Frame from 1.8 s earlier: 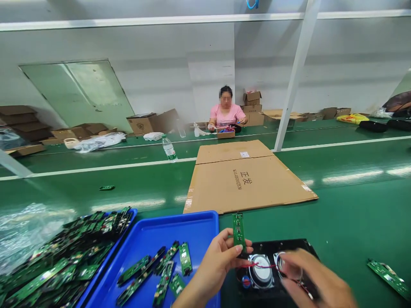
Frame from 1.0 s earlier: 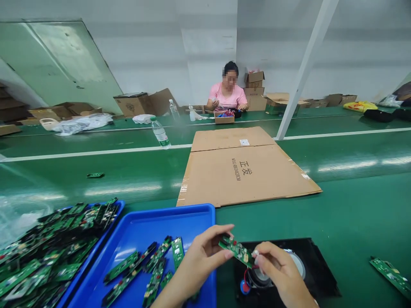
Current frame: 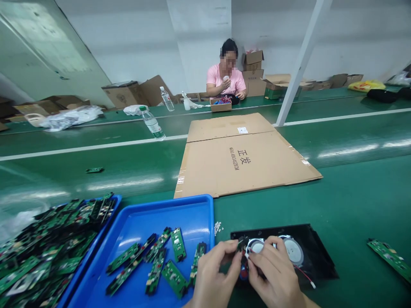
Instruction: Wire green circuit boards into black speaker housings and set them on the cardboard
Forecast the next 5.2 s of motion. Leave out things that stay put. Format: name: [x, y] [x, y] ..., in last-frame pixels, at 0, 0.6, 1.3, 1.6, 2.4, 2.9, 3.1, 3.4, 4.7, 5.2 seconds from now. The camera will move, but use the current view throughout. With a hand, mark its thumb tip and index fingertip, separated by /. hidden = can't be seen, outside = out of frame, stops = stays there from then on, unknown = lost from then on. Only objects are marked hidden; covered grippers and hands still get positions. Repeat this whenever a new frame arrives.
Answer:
green circuit board: [242, 246] [246, 252] [233, 279] [267, 263] [256, 251] [250, 244] [250, 247] [251, 249] [248, 245] [242, 242]
black speaker housing: [283, 255] [283, 255] [283, 255] [274, 253] [273, 249] stops
left hand: [239, 254]/[241, 254] [237, 261]/[246, 267] [241, 288]/[237, 258] [280, 272]/[264, 251] unknown
right hand: [253, 257]/[247, 262] [252, 257]/[247, 264] [302, 251]/[290, 261] [305, 257]/[292, 263] [267, 245]/[259, 251] [267, 247]/[264, 258] [267, 247]/[265, 259] [267, 249]/[264, 257] [264, 242]/[260, 249] [272, 241]/[268, 251]

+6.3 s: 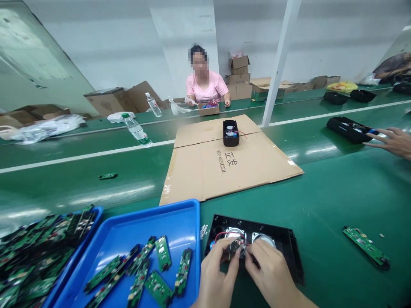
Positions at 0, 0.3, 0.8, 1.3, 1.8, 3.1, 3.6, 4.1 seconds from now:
green circuit board: [235, 247] [234, 249] [229, 251] [227, 252] [226, 252] [278, 190] [341, 168] hidden
black speaker housing: [254, 246] [254, 246] [254, 246] [254, 246] [254, 246] [288, 198] [345, 177] hidden
left hand: [236, 250]/[238, 245] [235, 250]/[239, 245] [236, 250]/[239, 248] [236, 249]/[240, 251] [234, 246]/[236, 251] [209, 241]/[207, 221] [154, 200]/[155, 200] [125, 190]/[120, 188]
right hand: [252, 248]/[249, 261] [250, 249]/[248, 262] [248, 252]/[245, 263] [247, 256]/[242, 255] [246, 251]/[239, 252] [297, 223]/[291, 196] unknown

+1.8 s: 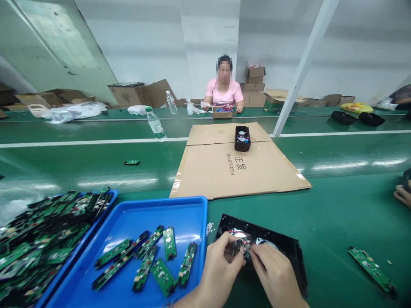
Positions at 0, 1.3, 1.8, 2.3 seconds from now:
green circuit board: [240, 246] [287, 200] [354, 187] hidden
black speaker housing: [261, 252] [296, 208] [357, 195] hidden
left hand: [243, 245]/[243, 250] [219, 236]/[218, 217] [167, 191]/[167, 191] [139, 177]/[134, 175]
right hand: [255, 251]/[247, 252] [302, 236]/[299, 208] unknown

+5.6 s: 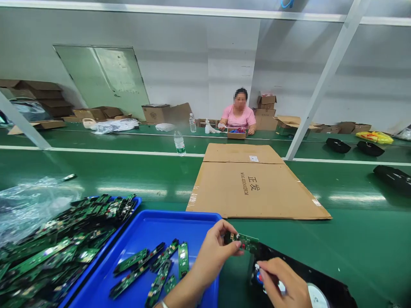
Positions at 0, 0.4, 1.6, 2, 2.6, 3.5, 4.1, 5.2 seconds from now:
green circuit board: [241, 242] [259, 251] [262, 261] [263, 260] [258, 259] [279, 307] [288, 265] [286, 266]
left hand: [244, 243]/[237, 234] [261, 257]/[253, 260] [257, 272]/[252, 277] [256, 270]/[254, 276] [251, 263]/[256, 257] outside/[273, 291] [281, 265]/[272, 270] [280, 270]/[276, 269]

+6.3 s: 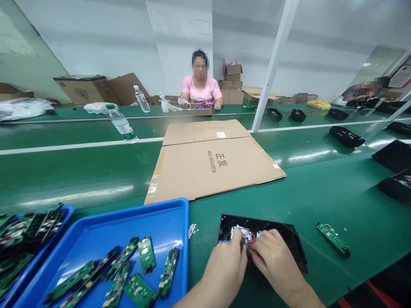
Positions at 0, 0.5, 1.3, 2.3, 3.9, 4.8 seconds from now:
left hand: [238, 247]/[241, 244] [240, 250]/[245, 252] [234, 250]/[240, 246] [238, 241]/[240, 242] [240, 245]/[244, 244] [244, 240]/[245, 238]
right hand: [253, 245]/[252, 256] [249, 249]/[247, 249] [255, 231]/[255, 236] [255, 242]/[254, 255] [252, 242]/[248, 230] [249, 242]/[244, 238]

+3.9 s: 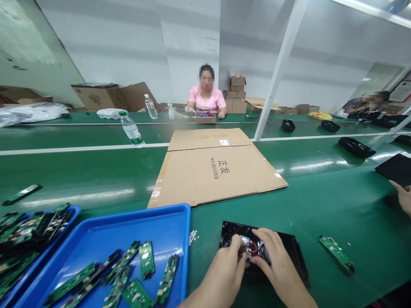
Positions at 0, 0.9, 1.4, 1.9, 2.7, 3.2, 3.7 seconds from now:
green circuit board: [246, 248] [244, 247] [244, 250] [244, 252] [281, 193] [311, 187] hidden
black speaker housing: [263, 252] [263, 252] [263, 252] [263, 252] [293, 198] [321, 195] [333, 202]
right hand: [254, 251]/[250, 239] [250, 252]/[246, 247] unknown

